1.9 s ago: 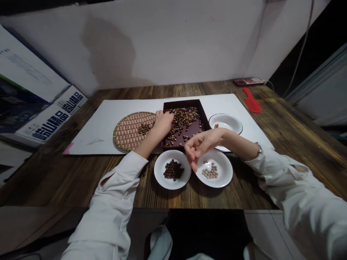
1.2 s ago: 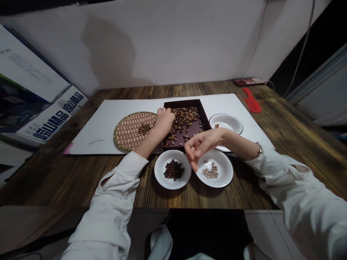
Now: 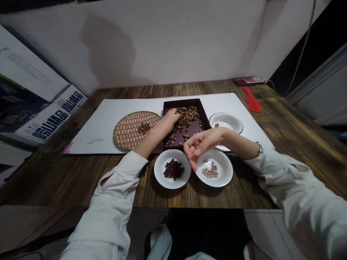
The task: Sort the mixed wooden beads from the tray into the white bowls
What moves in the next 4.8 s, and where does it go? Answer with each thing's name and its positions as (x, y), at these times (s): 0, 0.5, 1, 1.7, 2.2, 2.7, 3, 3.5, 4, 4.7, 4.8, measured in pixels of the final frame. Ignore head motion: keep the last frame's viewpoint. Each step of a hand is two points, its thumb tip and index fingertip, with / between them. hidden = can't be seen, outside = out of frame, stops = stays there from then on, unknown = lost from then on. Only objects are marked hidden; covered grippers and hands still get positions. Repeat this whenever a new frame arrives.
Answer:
left hand: (175, 118)/(180, 122) (175, 120)/(182, 121) (179, 122)/(183, 121) (178, 121)/(184, 119) (180, 122)/(187, 109) (182, 125)/(189, 111) (185, 122)/(185, 122) (185, 124)/(183, 122) (187, 125)/(186, 124) (186, 124)/(189, 120) (186, 124)/(189, 118)

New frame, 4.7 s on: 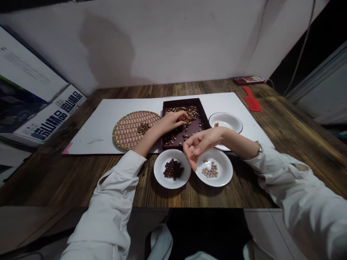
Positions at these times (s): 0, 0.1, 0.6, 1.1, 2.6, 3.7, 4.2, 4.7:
small bunch of brown wooden beads: (185, 121) (185, 120) (185, 120) (185, 119) (184, 120) (178, 115) hidden hidden
left hand: (186, 123)/(188, 120) (186, 124)/(188, 117) (185, 123)/(187, 117) (184, 120)/(186, 119) (186, 122)/(183, 119) (176, 114)/(181, 116) (171, 111)/(173, 111) (168, 111)/(167, 109)

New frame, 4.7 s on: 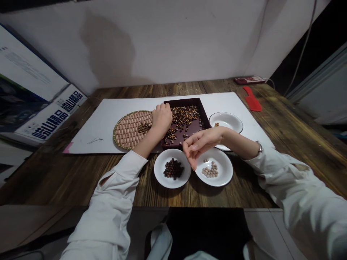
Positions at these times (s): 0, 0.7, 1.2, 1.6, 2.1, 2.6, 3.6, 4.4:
left hand: (169, 110)/(168, 109) (168, 112)/(165, 109) (167, 112)/(163, 109) (166, 113)/(162, 112) (168, 115)/(162, 112) (170, 116)/(163, 112) (174, 119)/(169, 115) (173, 119)/(170, 116)

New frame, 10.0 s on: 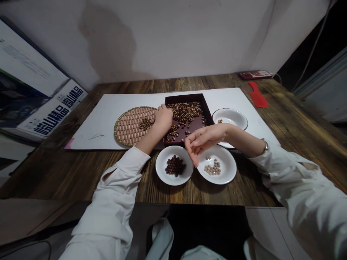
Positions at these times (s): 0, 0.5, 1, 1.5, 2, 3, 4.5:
left hand: (168, 113)/(168, 113) (167, 114)/(167, 113) (166, 111)/(167, 109) (170, 109)/(170, 109) (173, 112)/(177, 113) (178, 117)/(181, 116) (189, 118)/(189, 115)

